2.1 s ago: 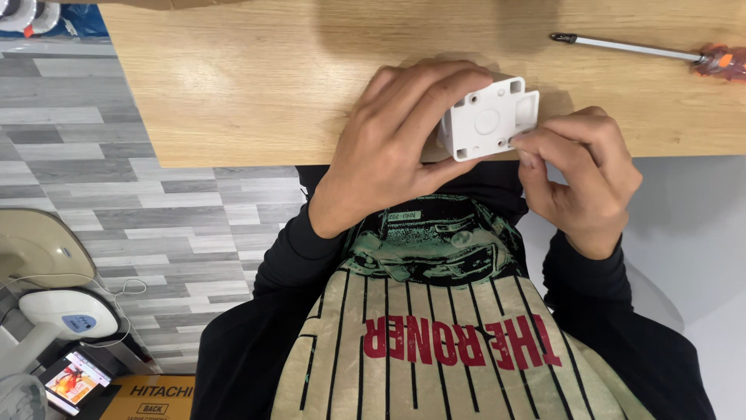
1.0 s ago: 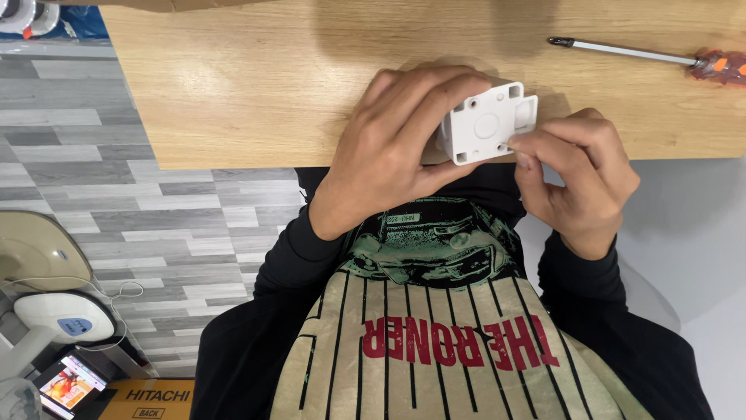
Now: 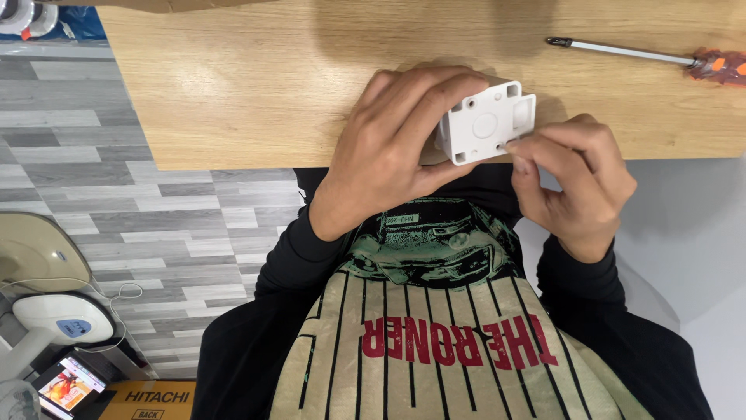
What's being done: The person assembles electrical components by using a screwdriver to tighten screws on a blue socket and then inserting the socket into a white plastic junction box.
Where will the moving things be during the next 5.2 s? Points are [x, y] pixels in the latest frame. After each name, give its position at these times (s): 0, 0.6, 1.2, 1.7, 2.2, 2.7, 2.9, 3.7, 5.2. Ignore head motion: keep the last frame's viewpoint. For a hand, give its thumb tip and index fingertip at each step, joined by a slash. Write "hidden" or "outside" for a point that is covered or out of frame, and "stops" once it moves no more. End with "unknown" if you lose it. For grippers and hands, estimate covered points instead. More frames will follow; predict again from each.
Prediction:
white plastic junction box: [486, 124] [489, 125] [488, 124] [489, 126] [488, 125] [488, 126] [488, 127] [487, 123] [469, 125]
right hand: [526, 147]/[519, 141] [529, 145]/[523, 140] [527, 146]/[523, 140] [527, 147]/[522, 139] [527, 145]/[522, 137] [528, 145]/[520, 137] [526, 146]/[520, 139] [527, 145]/[519, 138] [493, 97]/[487, 98]

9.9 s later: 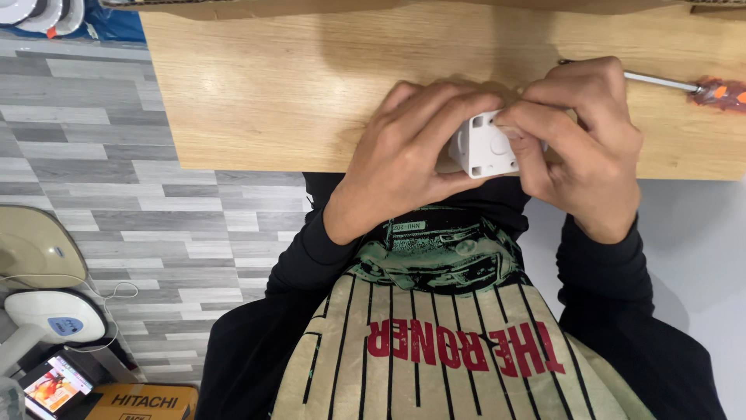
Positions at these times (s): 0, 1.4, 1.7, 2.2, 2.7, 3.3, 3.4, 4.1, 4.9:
white plastic junction box: [490, 142] [491, 146] [491, 146] [491, 146] [494, 143] [497, 138] [496, 137] [500, 136] [526, 135]
translucent half-round plastic piece: hidden hidden hidden hidden [543, 143] [543, 139] [544, 135] [600, 108] hidden
left hand: [507, 167]/[491, 101] [510, 166]/[496, 107] [509, 168]/[495, 106] [507, 168]/[498, 108] [505, 171]/[500, 110] [509, 173]/[501, 103] [508, 171]/[500, 104] [504, 162]/[512, 103] [511, 175]/[508, 99]
right hand: [509, 112]/[505, 112] [513, 119]/[513, 117] [511, 117]/[510, 116] [512, 121]/[510, 120] [510, 118]/[511, 121] [506, 118]/[506, 111] [509, 116]/[507, 108] [583, 97]/[591, 84] [565, 98]/[564, 88]

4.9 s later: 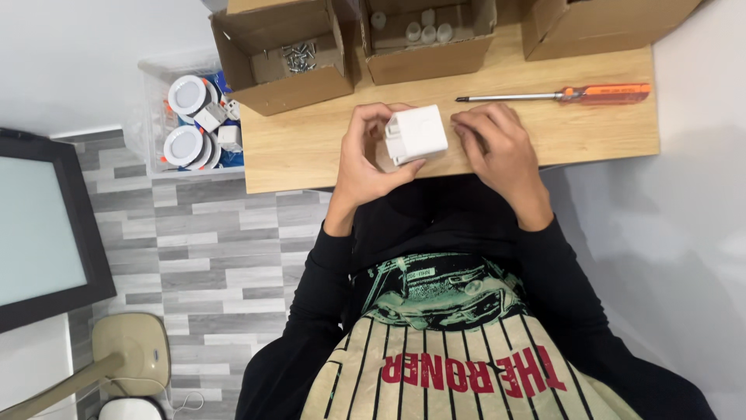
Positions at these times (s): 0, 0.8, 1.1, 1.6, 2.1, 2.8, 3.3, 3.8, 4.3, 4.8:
white junction box with blue socket: hidden hidden hidden hidden hidden hidden hidden hidden [199, 171] [393, 170]
right hand: [461, 125]/[458, 120] [453, 125]/[450, 121] [449, 131]/[447, 127] [447, 133]/[444, 128] [437, 136]/[434, 135] [449, 130]/[447, 131] [445, 129]/[443, 126] [450, 132]/[450, 122] [447, 138]/[450, 124] [448, 149]/[447, 131]

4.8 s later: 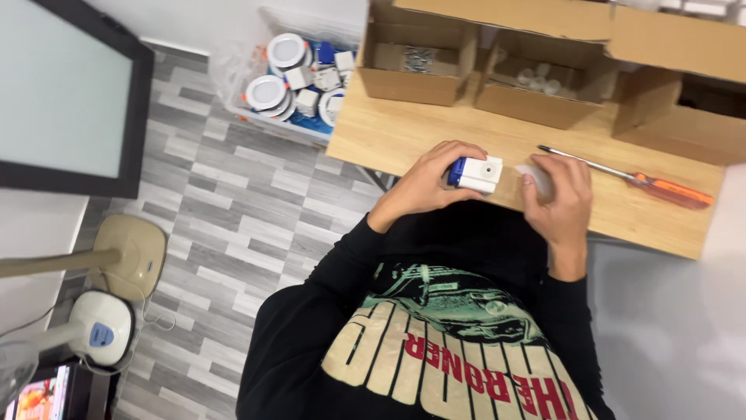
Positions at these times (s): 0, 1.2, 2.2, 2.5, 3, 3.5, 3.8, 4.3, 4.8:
white junction box with blue socket: [477, 174] [510, 168] [509, 168] [508, 166] [514, 177] [508, 169] [504, 165] [507, 168] [501, 170]
round white rubber grommet: [486, 170] [512, 182] [512, 189] [513, 188] hidden hidden hidden hidden [516, 93]
left hand: [480, 198]/[483, 160] [521, 173]/[535, 161] [530, 186]/[517, 158] [520, 169]/[530, 159] [516, 177]/[527, 164] [518, 180]/[538, 170] [525, 174]/[531, 161] [517, 164]/[523, 167] [530, 95]/[520, 80]
right hand: [530, 174]/[535, 159] [505, 191]/[529, 160] [506, 189]/[525, 160] [505, 188]/[525, 161] [499, 189]/[523, 158] stops

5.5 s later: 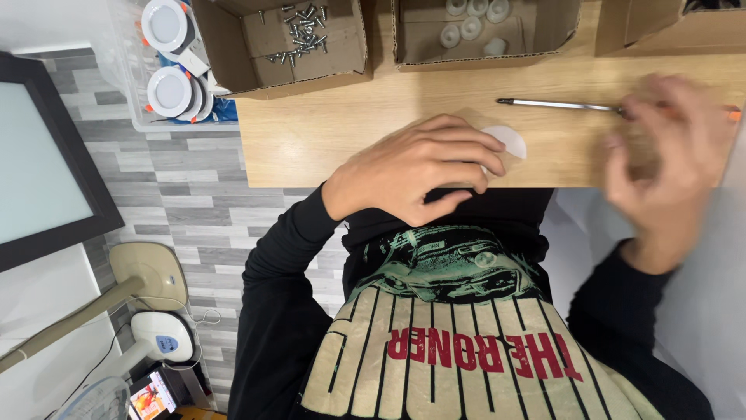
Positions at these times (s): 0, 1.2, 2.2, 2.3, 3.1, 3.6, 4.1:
white junction box with blue socket: [464, 177] [437, 125] stops
orange-handled screwdriver: [621, 110] [597, 177] [577, 170] [576, 170] [576, 170] [577, 169] [583, 173]
left hand: [473, 195]/[479, 193] [458, 150]/[449, 103] [463, 147]/[456, 104] stops
right hand: [615, 133]/[626, 108] [670, 198]/[671, 170] [642, 170]/[633, 164] [637, 173]/[633, 164] [642, 172]/[639, 163] [652, 174]/[638, 154] [634, 192]/[664, 175]

